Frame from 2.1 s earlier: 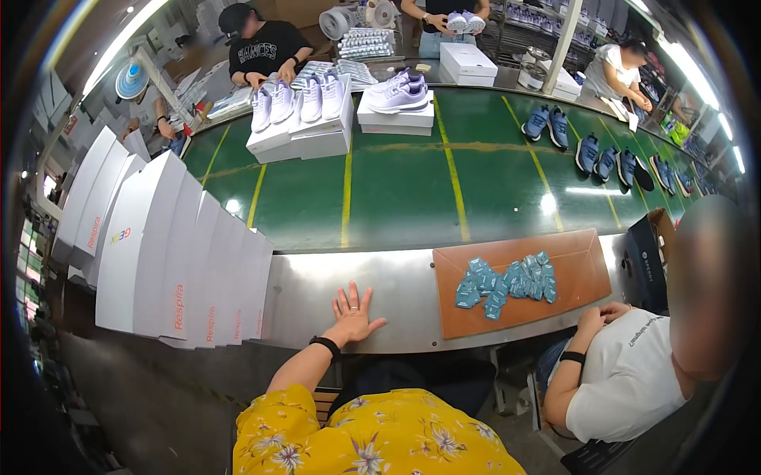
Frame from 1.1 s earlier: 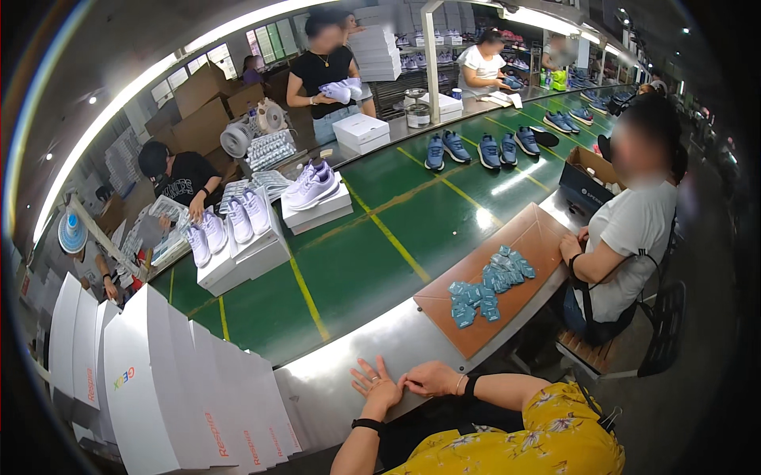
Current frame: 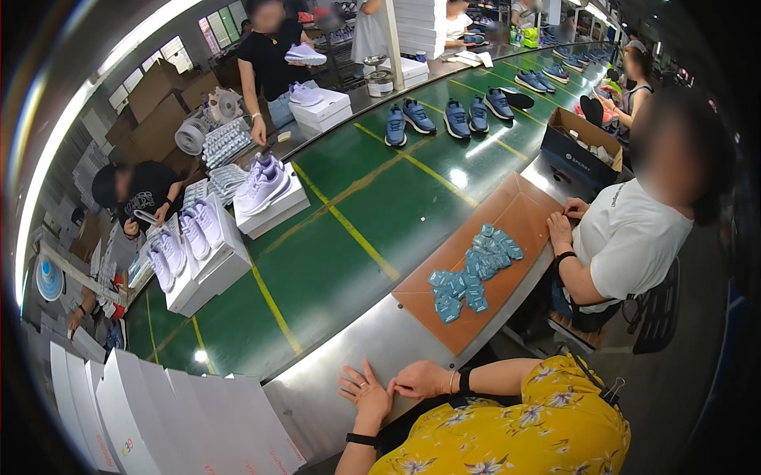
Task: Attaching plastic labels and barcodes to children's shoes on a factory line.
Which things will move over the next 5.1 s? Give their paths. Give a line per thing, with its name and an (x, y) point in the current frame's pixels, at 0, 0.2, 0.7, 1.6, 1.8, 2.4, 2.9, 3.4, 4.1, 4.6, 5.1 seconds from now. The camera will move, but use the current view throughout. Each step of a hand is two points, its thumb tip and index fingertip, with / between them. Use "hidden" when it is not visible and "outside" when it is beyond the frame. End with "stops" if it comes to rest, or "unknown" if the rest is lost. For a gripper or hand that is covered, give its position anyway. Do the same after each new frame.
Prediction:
blue child's sneaker with strap: (396, 126) (396, 126) (396, 126) (396, 126) (390, 129) (373, 161) (394, 140) (392, 139) (393, 265) (420, 321) (429, 312)
blue child's sneaker with strap: (417, 116) (417, 116) (417, 116) (417, 116) (417, 116) (417, 116) (417, 116) (412, 121) (387, 223) (372, 333) (377, 347)
left hand: (396, 382)/(362, 362) (397, 384)/(362, 362) (400, 385)/(365, 365) (396, 377)/(374, 367) (392, 377)/(371, 367) (413, 382)/(384, 366) unknown
right hand: (399, 389)/(399, 386) (401, 389)/(399, 387) (393, 363)/(401, 364) (393, 130)/(404, 112) (388, 134)/(400, 118) (380, 172)/(377, 157) (401, 146)/(392, 128) (395, 139)/(391, 128) (417, 254)/(412, 256) (440, 327)/(421, 333) (483, 279)/(477, 270)

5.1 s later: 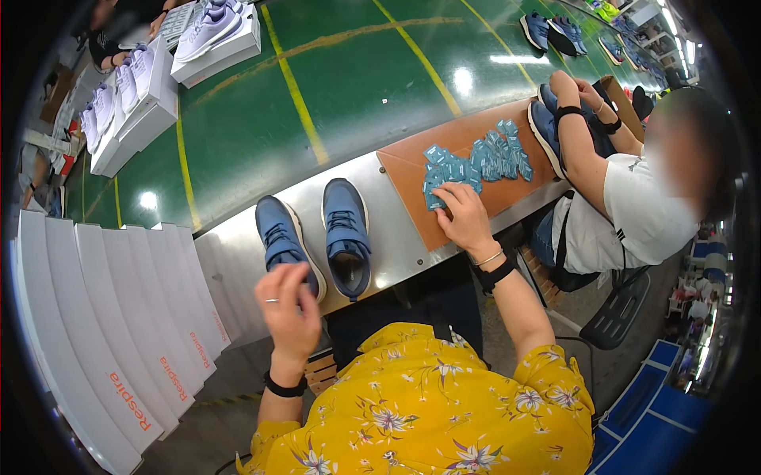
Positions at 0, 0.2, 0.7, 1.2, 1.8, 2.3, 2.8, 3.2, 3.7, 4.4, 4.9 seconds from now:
small teal hang tag: hidden hidden hidden (445, 198) (391, 221) (331, 217) (344, 217) (342, 210) stops
left hand: (301, 289)/(306, 267) (375, 298)/(373, 276) (376, 289)/(382, 276) (378, 289)/(384, 276) (388, 233)/(386, 218) (320, 225)/(323, 216) (328, 226)/(334, 218) (333, 226)/(341, 215) (341, 225)/(346, 213) (344, 225)/(344, 217) (340, 221)/(339, 211)
right hand: (442, 205)/(439, 191) (440, 212)/(435, 195) (447, 211)/(441, 199) (449, 208)/(444, 196) (403, 220)/(392, 212) (365, 204)/(355, 188) (356, 213)/(337, 191) (358, 219)/(347, 193) (355, 219)/(350, 195) (354, 219)/(351, 199) (354, 220)/(351, 210)

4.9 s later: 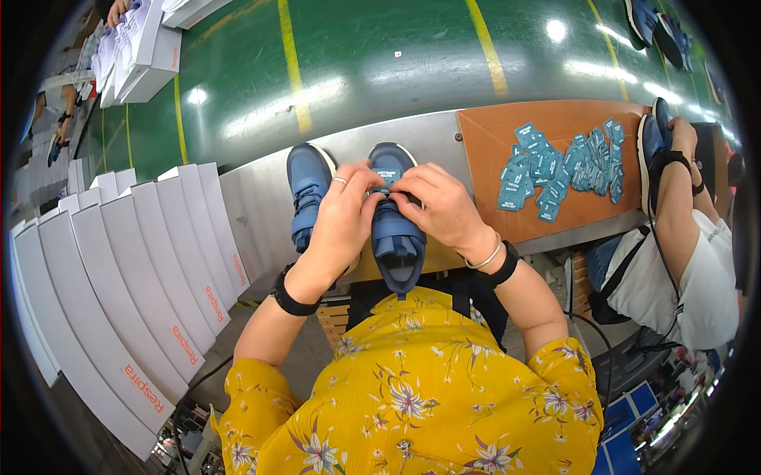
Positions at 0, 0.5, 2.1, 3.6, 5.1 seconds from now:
left hand: (382, 197)/(382, 187) (380, 197)/(379, 189) (371, 192)/(363, 185) (369, 197)/(362, 191) (380, 191)/(375, 187)
right hand: (399, 200)/(398, 189) (403, 194)/(400, 185) (397, 201)/(387, 192) (385, 195)/(392, 188) (504, 166)/(508, 159)

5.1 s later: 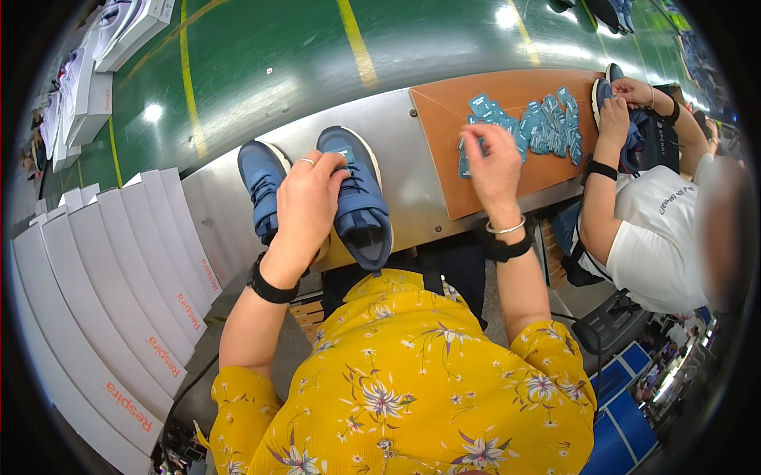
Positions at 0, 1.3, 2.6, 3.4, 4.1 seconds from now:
small teal hang tag: hidden (338, 160) (260, 178) (269, 176) (267, 173)
left hand: (341, 172)/(337, 168) (319, 178)/(314, 157) (260, 182)/(255, 167) (268, 174)/(268, 161) (262, 175)/(263, 160)
right hand: (463, 136)/(467, 129) (352, 148)/(347, 145) (276, 169)/(257, 159) (282, 171)/(266, 162) (277, 180)/(266, 171)

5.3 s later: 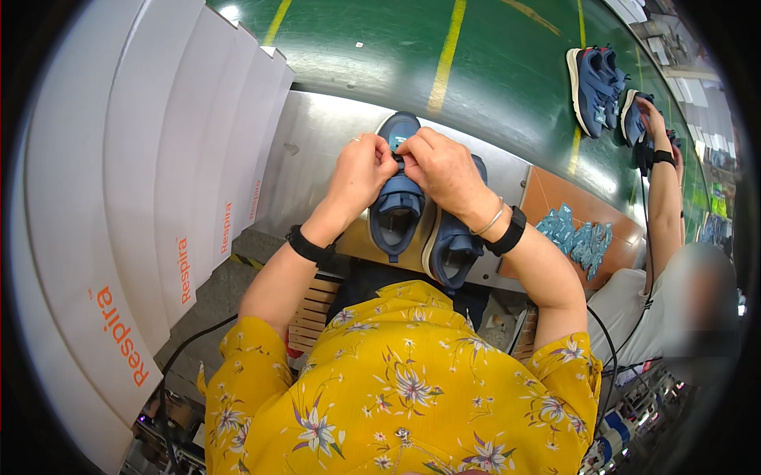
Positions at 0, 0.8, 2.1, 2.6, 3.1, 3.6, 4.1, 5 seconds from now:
blue child's sneaker with strap: (455, 232) (455, 232) (455, 232) (455, 232) (455, 232) (459, 218) (455, 207) (484, 158)
blue child's sneaker with strap: (397, 192) (397, 192) (397, 192) (397, 192) (397, 192) (406, 192) (400, 188) (455, 206)
left hand: (387, 158)/(382, 154) (388, 154)/(387, 148) (384, 149)/(380, 145) (383, 156)/(388, 152) (374, 152)/(382, 145) (383, 222)/(407, 178) (411, 183)/(407, 150) (437, 166)/(462, 160)
right hand: (407, 164)/(409, 154) (407, 157)/(409, 149) (408, 167)/(398, 158) (408, 154)/(404, 145) (441, 162)/(440, 157) (452, 260)/(475, 216) (464, 241)/(478, 201) (494, 222)/(494, 210)

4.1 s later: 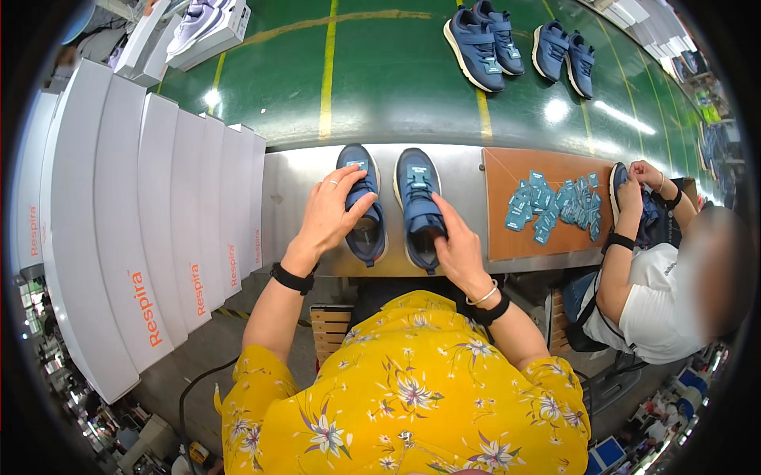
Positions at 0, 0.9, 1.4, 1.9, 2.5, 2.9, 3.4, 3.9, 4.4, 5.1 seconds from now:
blue child's sneaker with strap: (419, 208) (434, 153) (362, 15) (348, 11) (364, 4) stops
blue child's sneaker with strap: (360, 204) (414, 200) (386, 23) (375, 10) (404, 6) stops
blue child's sneaker with strap: (549, 51) (549, 51) (549, 51) (537, 57) (489, 113) (451, 202) stops
blue child's sneaker with strap: (580, 65) (580, 65) (580, 65) (569, 49) (509, 77) (396, 183) (397, 191) (408, 180) stops
small teal hang tag: (419, 180) hidden hidden hidden (363, 11) stops
small teal hang tag: (356, 169) hidden hidden (370, 23) (399, 12) stops
small teal hang tag: hidden hidden hidden hidden hidden hidden hidden (565, 196) (463, 204) (449, 191)
left hand: (369, 198)/(362, 174) (386, 177)/(403, 164) (372, 8)/(356, 6) outside (381, 87)/(382, 79) (378, 214)/(367, 184) (380, 226)/(372, 194) (458, 229)/(469, 217) (453, 211)/(457, 201) (436, 195)/(446, 185)
right hand: (439, 236)/(435, 195) (466, 211)/(461, 201) (528, 90)/(539, 70) (530, 48)/(550, 38) (516, 143)/(511, 124) (448, 241)/(431, 238) (549, 202)/(553, 188) (561, 200)/(564, 191) (485, 206)/(480, 193) (458, 191)/(454, 166)

